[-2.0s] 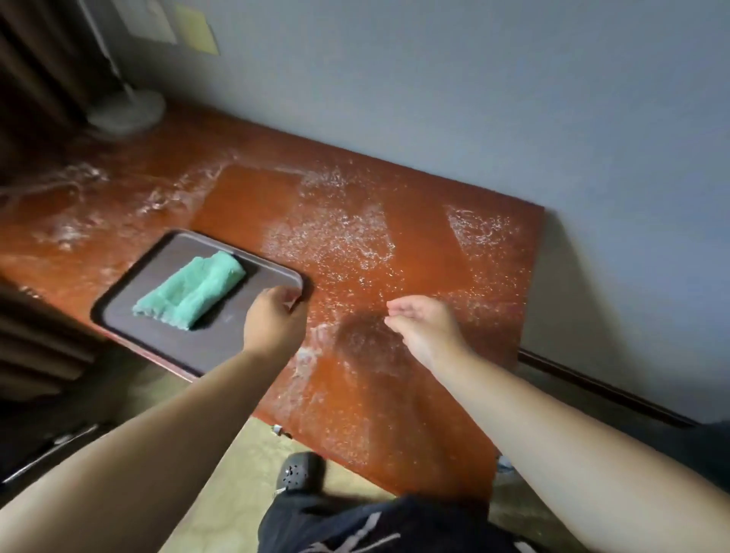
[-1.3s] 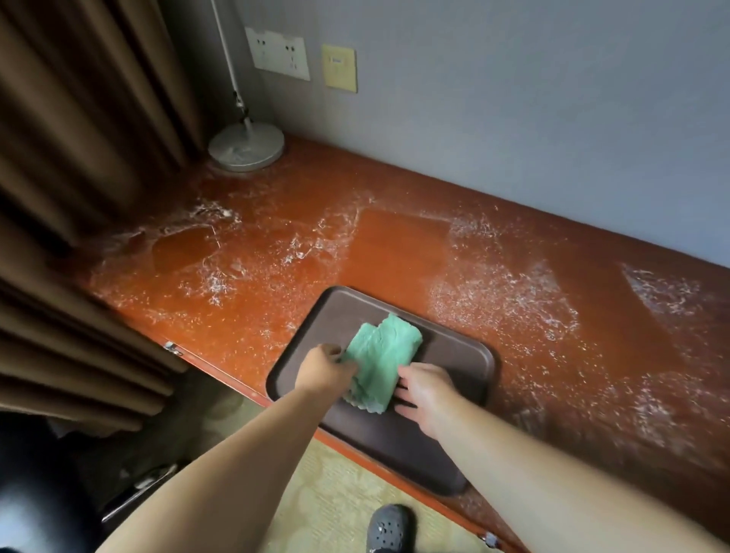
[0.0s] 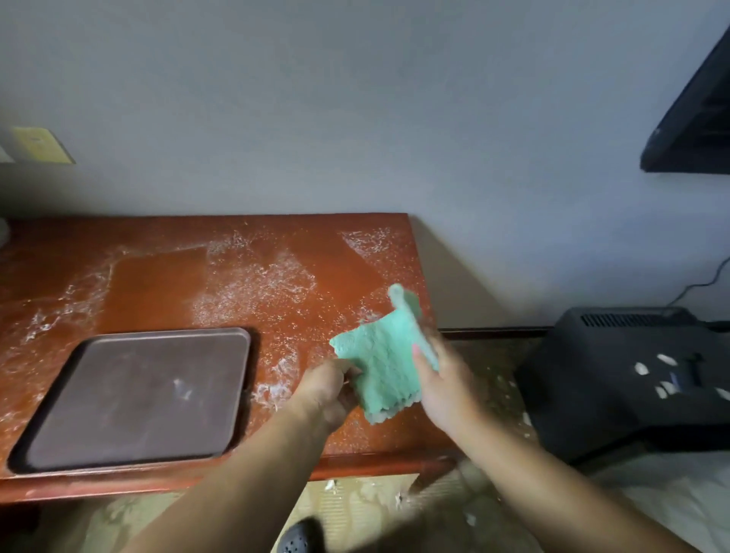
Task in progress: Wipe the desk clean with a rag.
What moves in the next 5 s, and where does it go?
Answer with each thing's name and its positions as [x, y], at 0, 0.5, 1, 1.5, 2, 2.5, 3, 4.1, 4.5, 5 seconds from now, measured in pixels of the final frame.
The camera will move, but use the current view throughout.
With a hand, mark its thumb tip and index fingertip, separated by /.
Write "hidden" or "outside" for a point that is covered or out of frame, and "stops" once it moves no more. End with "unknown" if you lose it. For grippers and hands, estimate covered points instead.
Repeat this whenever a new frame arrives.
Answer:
green cleaning rag: [386, 359] [411, 413] [419, 428] [428, 435] [429, 407] [400, 296] [386, 216] [395, 363] [395, 452] [369, 438]
left hand: [356, 378]/[359, 370] [397, 401]/[409, 392] [396, 429]/[403, 426] [404, 439]/[407, 434] [397, 419]/[410, 384] [380, 303]/[384, 300] [371, 220]/[373, 221] [370, 373]/[376, 370] [366, 454]/[380, 443] [337, 491]/[354, 451]
right hand: [414, 340]/[419, 310] [408, 415]/[418, 378] [444, 446]/[427, 433] [458, 461]/[445, 447] [459, 418]/[431, 382] [428, 298]/[403, 278] [404, 221]/[393, 209] [418, 367]/[398, 350] [433, 455]/[401, 428] [395, 432]/[371, 409]

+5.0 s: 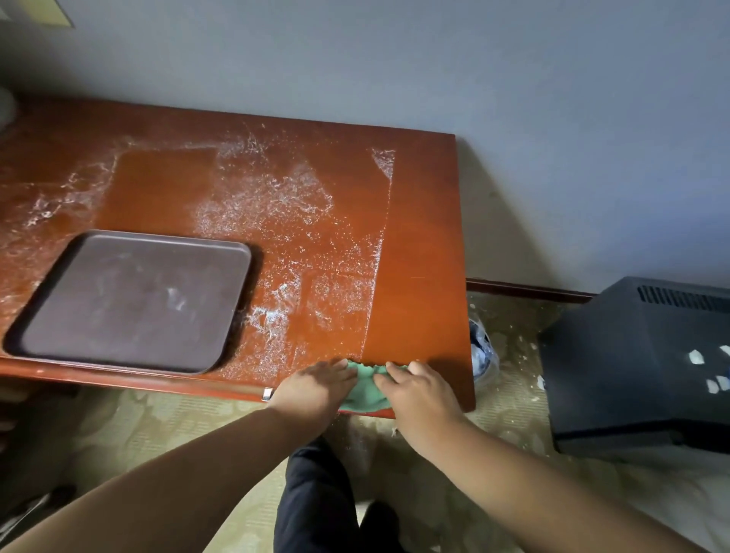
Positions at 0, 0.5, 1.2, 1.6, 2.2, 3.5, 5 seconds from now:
green cleaning rag: [365, 387] [368, 217] [379, 127] [359, 205] [315, 364] [340, 141] [338, 390]
left hand: [324, 430]/[348, 394] [342, 222]/[357, 209] [352, 127]/[360, 128] [328, 205]/[337, 203] [288, 363]/[304, 354] [309, 135]/[319, 139] [303, 385]/[321, 380]
right hand: [396, 384]/[373, 355] [389, 210]/[377, 192] [394, 133]/[388, 123] [372, 206]/[368, 195] [342, 370]/[333, 356] [355, 140]/[346, 130] [359, 441]/[352, 402]

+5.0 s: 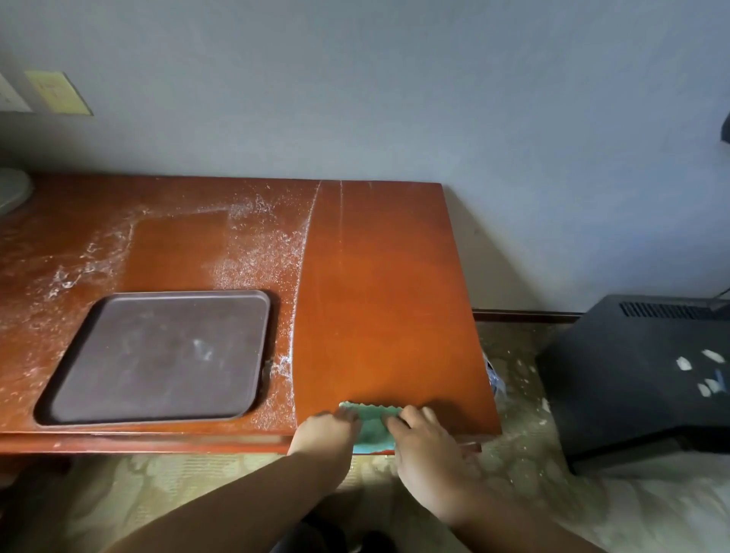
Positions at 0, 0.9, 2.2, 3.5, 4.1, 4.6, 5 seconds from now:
green cleaning rag: [372, 428] [343, 241] [386, 268] [365, 202] [383, 181] [368, 182] [350, 192]
left hand: [339, 426]/[354, 419] [318, 243]/[325, 241] [367, 281]/[357, 255] [370, 240]/[345, 227] [374, 243]/[346, 227] [373, 242]/[345, 236] [373, 242]/[345, 233]
right hand: [399, 477]/[386, 438] [359, 234]/[348, 226] [393, 300]/[386, 269] [379, 203]/[365, 201] [393, 188]/[384, 177] [376, 181]/[370, 175] [357, 181]/[348, 184]

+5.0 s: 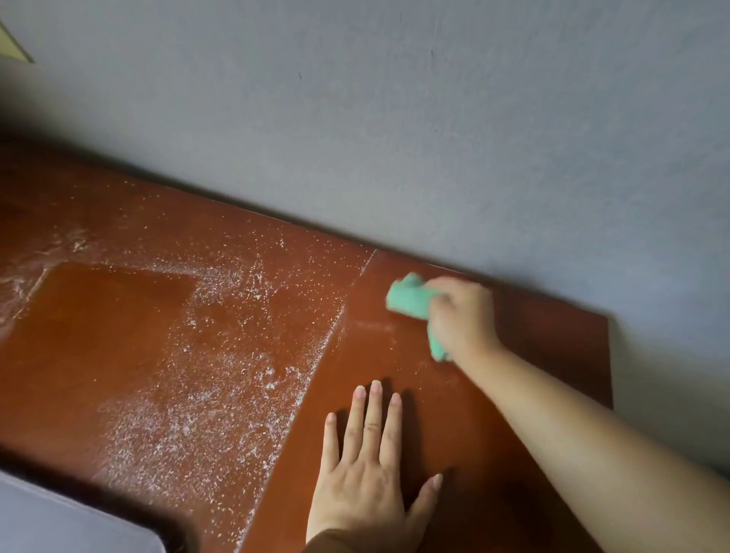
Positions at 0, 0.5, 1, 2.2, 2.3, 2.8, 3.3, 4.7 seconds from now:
green cleaning rag: [419, 304] [439, 316] [436, 343] [395, 281] [395, 287] [345, 457] outside [432, 465]
left hand: [432, 458]/[385, 389] [430, 459]/[381, 390] [434, 462]/[381, 382] [373, 276]/[378, 266] [373, 288]/[379, 274] [293, 467]/[331, 406] outside [376, 464]/[390, 451]
right hand: [439, 293]/[421, 280] [450, 309]/[429, 294] [457, 339]/[421, 318] [416, 297]/[395, 263] [418, 302]/[391, 259] [365, 491]/[333, 425] outside [453, 477]/[444, 452]

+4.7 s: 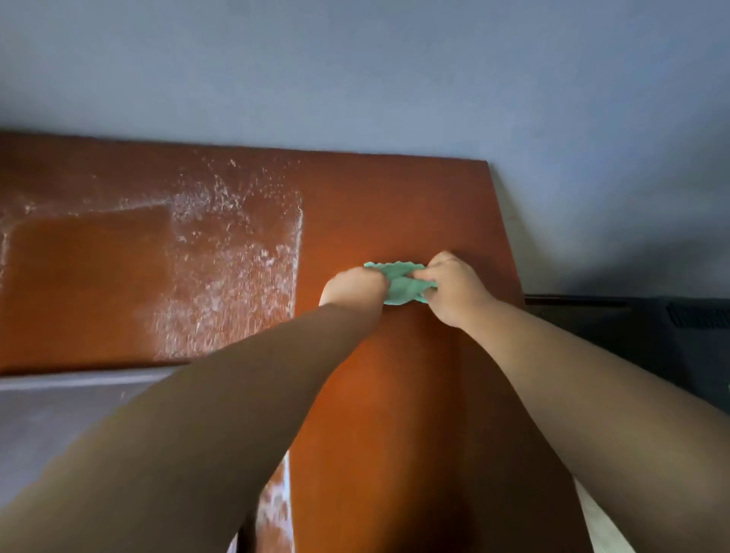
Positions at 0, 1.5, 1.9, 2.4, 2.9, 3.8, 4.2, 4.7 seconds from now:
green cleaning rag: [401, 283] outside outside [480, 249] [447, 166] [475, 532] outside [373, 301]
left hand: [365, 295]/[371, 290] outside/[474, 545] outside/[513, 551] [476, 255]/[469, 238] [437, 166]/[434, 166] outside/[457, 499] outside [349, 310]/[355, 281]
right hand: [416, 280]/[407, 274] outside/[522, 539] outside [501, 257]/[487, 239] [465, 171]/[452, 161] [510, 541]/[470, 502] outside [397, 306]/[377, 284]

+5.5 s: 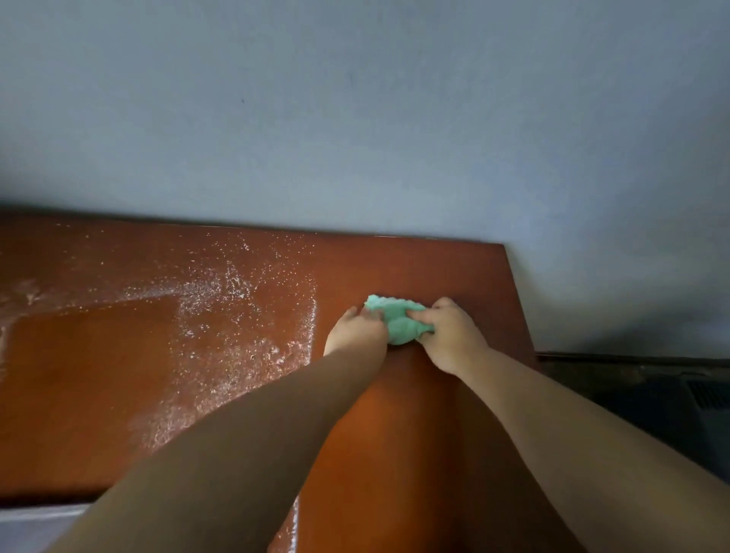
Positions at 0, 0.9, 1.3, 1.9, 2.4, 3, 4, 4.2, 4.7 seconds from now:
green cleaning rag: [398, 319] outside outside outside outside outside [537, 400] [532, 426] outside
dark brown tray: [32, 527] [32, 527] [32, 527] outside outside [385, 413] [465, 348] [471, 350] [471, 350]
left hand: [373, 329]/[378, 306] outside outside outside outside [297, 542]/[326, 551] [382, 442]/[388, 428] [387, 422]/[385, 420] outside
right hand: [414, 326]/[404, 306] outside outside outside outside outside/[480, 540] [532, 395]/[542, 388] [516, 416]/[528, 396] outside

